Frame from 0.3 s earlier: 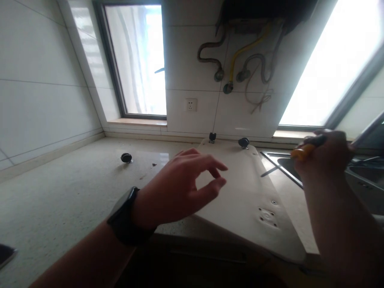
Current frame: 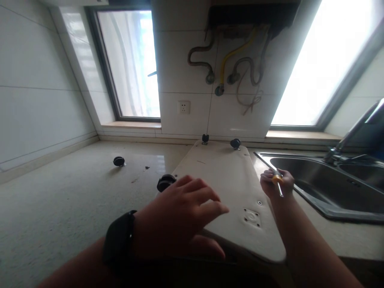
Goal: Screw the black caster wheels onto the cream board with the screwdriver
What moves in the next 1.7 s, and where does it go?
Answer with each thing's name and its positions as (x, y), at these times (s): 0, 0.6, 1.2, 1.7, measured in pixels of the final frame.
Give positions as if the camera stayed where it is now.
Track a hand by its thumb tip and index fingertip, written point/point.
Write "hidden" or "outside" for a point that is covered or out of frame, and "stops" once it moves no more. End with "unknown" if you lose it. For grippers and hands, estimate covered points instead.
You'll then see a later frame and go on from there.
yellow and black screwdriver: (277, 179) (271, 188) (267, 187) (264, 189)
cream board: (225, 186) (219, 186) (206, 177) (206, 178)
left hand: (223, 255)/(226, 212) (204, 221)/(210, 221) (166, 199)/(175, 194) (169, 199)/(176, 193)
right hand: (276, 159)/(267, 158) (263, 168)/(254, 169) (256, 169)/(250, 174) (253, 167)/(248, 175)

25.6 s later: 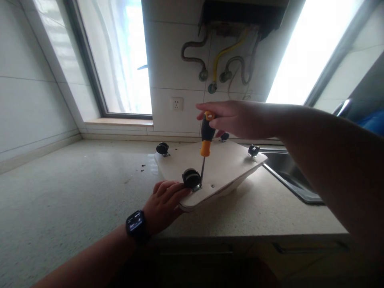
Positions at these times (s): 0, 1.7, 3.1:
right hand: (203, 123)/(194, 117) (212, 123)/(201, 114) (210, 136)/(196, 127)

